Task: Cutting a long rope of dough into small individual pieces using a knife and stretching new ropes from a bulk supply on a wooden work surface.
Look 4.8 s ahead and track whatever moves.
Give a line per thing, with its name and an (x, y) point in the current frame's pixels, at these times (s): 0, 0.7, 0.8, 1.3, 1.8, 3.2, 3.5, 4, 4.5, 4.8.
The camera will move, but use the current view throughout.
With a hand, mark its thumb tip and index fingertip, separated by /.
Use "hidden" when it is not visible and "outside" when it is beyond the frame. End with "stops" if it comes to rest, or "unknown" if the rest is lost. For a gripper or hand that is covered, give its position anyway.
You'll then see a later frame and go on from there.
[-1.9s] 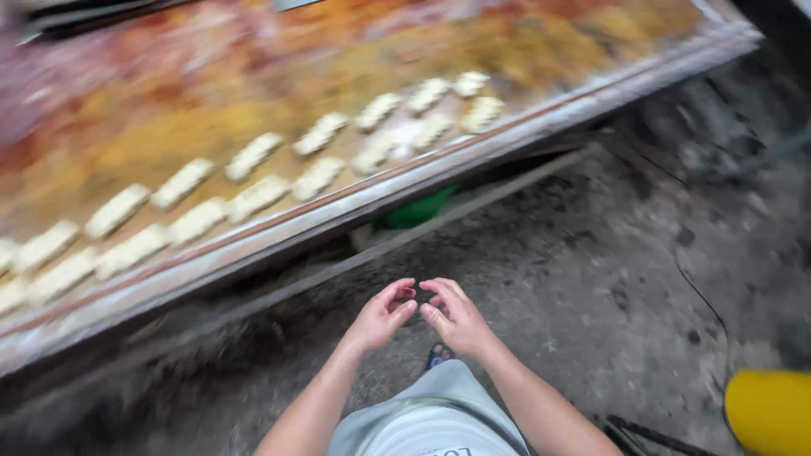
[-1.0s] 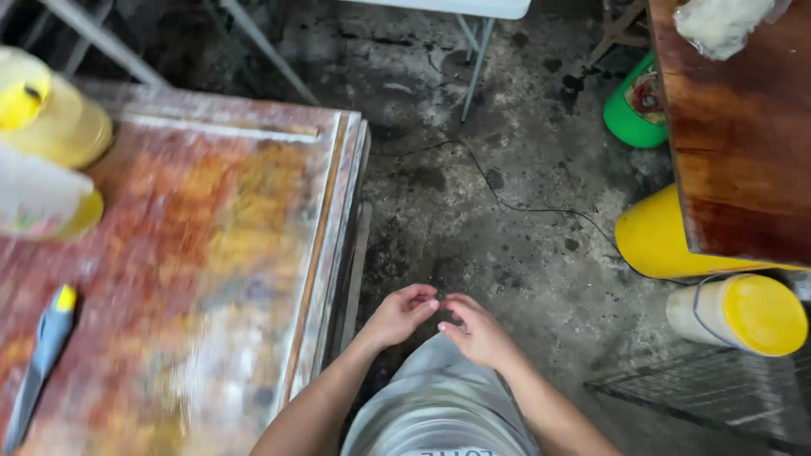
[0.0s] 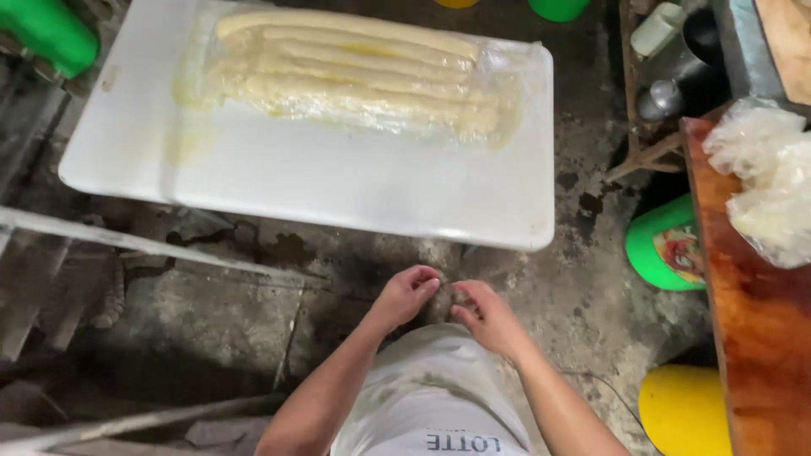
long dough rope: (361, 103) (361, 103) (361, 103) (361, 103) (361, 103) (351, 99) (350, 91) (347, 100) stops
clear plastic wrap sheet: (361, 82) (361, 82) (361, 82) (366, 67) (359, 62) stops
left hand: (437, 283)/(438, 277) (291, 135)/(278, 137) (280, 122)/(259, 128) (263, 42)/(264, 44) (353, 164)/(343, 141) (363, 181)/(357, 171) stops
right hand: (453, 309)/(453, 288) (454, 159)/(463, 146) (457, 149)/(464, 138) (489, 82)/(487, 81) (485, 138)/(494, 118) (473, 141)/(478, 129) (465, 135)/(476, 130) (435, 149)/(438, 143) (420, 128)/(424, 121) (423, 112)/(422, 114)

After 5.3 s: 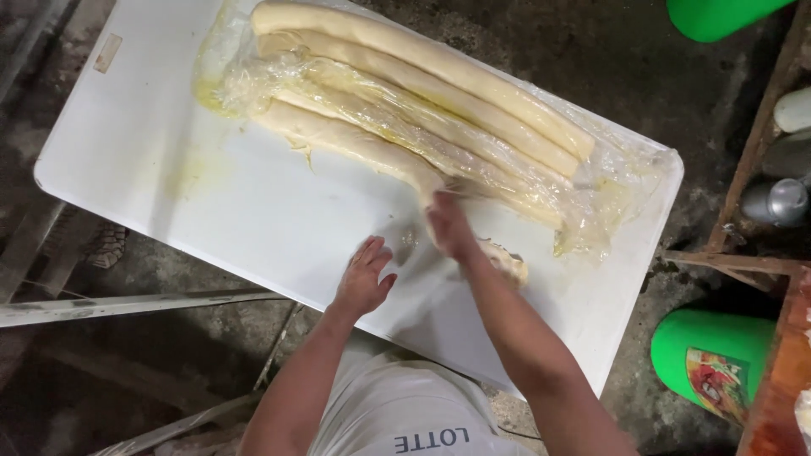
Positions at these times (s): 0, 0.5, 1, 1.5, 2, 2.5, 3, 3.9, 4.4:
long dough rope: (408, 168) (392, 187) (378, 204) (367, 212) (361, 215) (380, 214) (374, 219) (364, 233) (386, 227)
left hand: (395, 276)/(390, 255) (388, 267)/(387, 254) (345, 253)/(328, 229) (348, 266)/(333, 235) (352, 268)/(337, 238) (355, 266)/(339, 234) (356, 265)/(341, 236) (355, 269)/(338, 238) (345, 263)/(331, 233)
right hand: (431, 210)/(430, 204) (406, 206)/(403, 207) (360, 186)/(367, 175) (364, 152)/(365, 151) (324, 152)/(324, 149) (366, 162)/(371, 140) (318, 157)/(332, 165) (254, 167)/(246, 160) (446, 141)/(455, 133)

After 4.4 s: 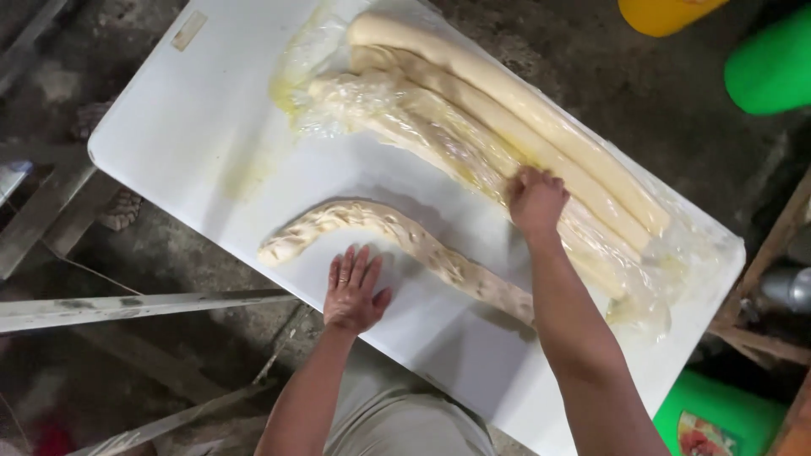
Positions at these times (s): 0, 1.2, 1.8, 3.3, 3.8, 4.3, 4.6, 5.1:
long dough rope: (424, 248) (424, 248) (426, 253) (459, 419) outside outside outside outside
clear plastic wrap sheet: (507, 165) (500, 170) (504, 182) (504, 182) (504, 182) hidden hidden hidden
left hand: (390, 289)/(382, 256) (314, 188)/(306, 168) (292, 252)/(275, 228) outside outside unknown
right hand: (513, 183)/(522, 176) (572, 320)/(576, 306) (557, 340)/(568, 316) outside outside outside outside outside

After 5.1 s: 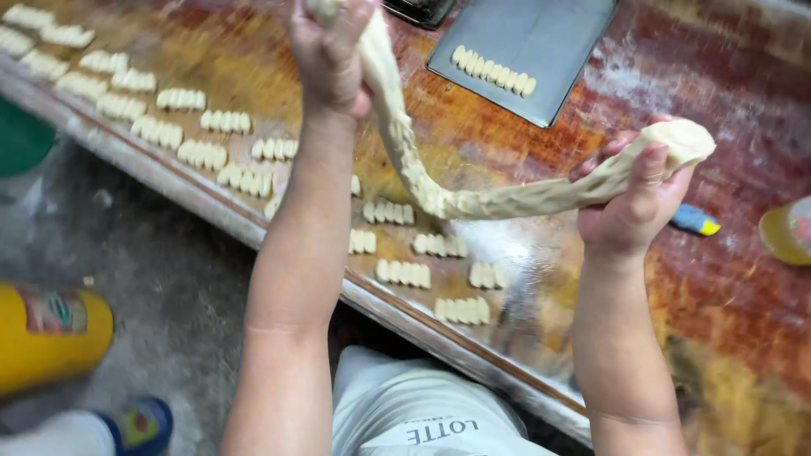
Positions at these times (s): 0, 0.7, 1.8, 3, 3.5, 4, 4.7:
long dough rope: (450, 205) (398, 133) (331, 95) (305, 78) (285, 69) (284, 66) (277, 67)
left hand: (374, 11)/outside outside outside outside outside outside outside
right hand: (659, 146)/(657, 126) (533, 188)/(551, 187) (358, 133)/(364, 121) (242, 73)/(254, 61) (194, 47)/(208, 34) (178, 32)/(189, 28) (155, 29)/(171, 22)

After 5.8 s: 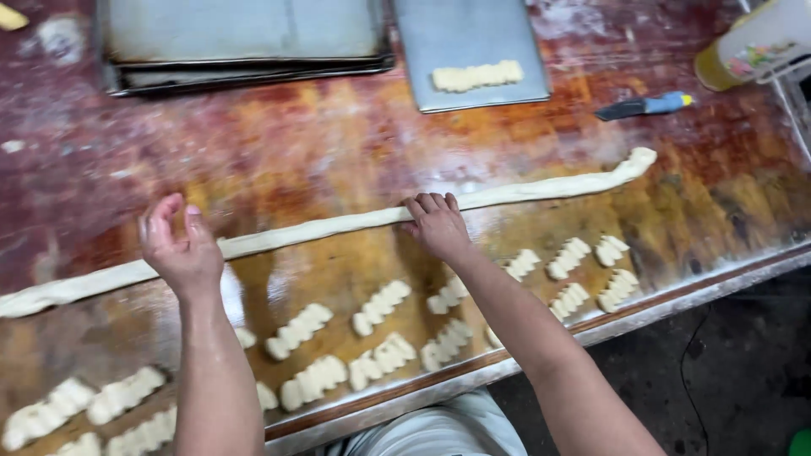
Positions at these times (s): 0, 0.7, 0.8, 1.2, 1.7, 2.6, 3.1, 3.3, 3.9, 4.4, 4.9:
long dough rope: (336, 225) (365, 219) (365, 221) (355, 225) (387, 221) (432, 208) (416, 215) (409, 209) stops
knife with blue and yellow handle: (644, 106) (644, 106) (644, 106) (644, 106) (644, 106) (644, 106) (644, 106) (625, 109) (537, 179) (364, 273) (204, 298)
left hand: (184, 208)/(179, 200) (544, 197)/(530, 175) (570, 200)/(551, 174) (584, 203)/(560, 179) (587, 198)/(568, 178) (679, 195)/(660, 172) (652, 183)/(621, 161) (640, 193)/(610, 173) (524, 219)/(495, 204) (354, 283)/(334, 269) (182, 252)/(195, 253)
right hand: (404, 228)/(407, 202) (559, 203)/(558, 178) (568, 202)/(566, 176) (605, 196)/(596, 171) (632, 184)/(635, 164) (652, 200)/(648, 167) (658, 146)/(661, 115) (633, 129)/(614, 109) (543, 197)/(532, 175) (367, 285)/(358, 257) (216, 314)/(212, 280)

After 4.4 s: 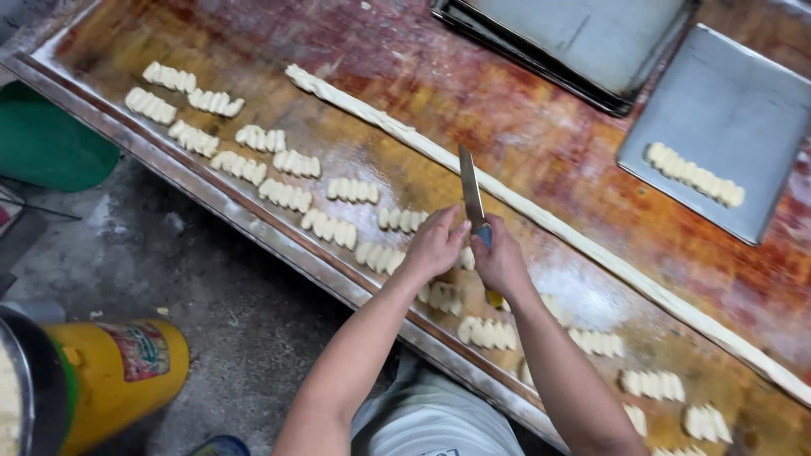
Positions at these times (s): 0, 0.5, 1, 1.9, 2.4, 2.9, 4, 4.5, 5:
long dough rope: (564, 232) (564, 232) (492, 185) (476, 154) (443, 154) stops
knife with blue and yellow handle: (479, 225) (382, 145) (304, 100) (292, 89) (287, 73) (190, 122) (139, 190) (282, 123) (294, 95)
small dough end piece: hidden hidden hidden (309, 96) (276, 73) (206, 143) hidden hidden hidden
left hand: (467, 225)/(460, 208) (387, 121)/(393, 127) (293, 98)/(307, 75) (302, 105)/(313, 87) (270, 83)/(278, 77) (211, 146)/(203, 131) (143, 209)/(138, 203) (278, 113)/(283, 108) (295, 88)/(302, 87)
right hand: (473, 237)/(483, 216) (377, 162)/(391, 145) (292, 118)/(320, 117) (283, 104)/(302, 112) (278, 90)/(299, 95) (193, 141)/(211, 130) (140, 206)/(162, 190) (275, 136)/(298, 143) (288, 109)/(306, 115)

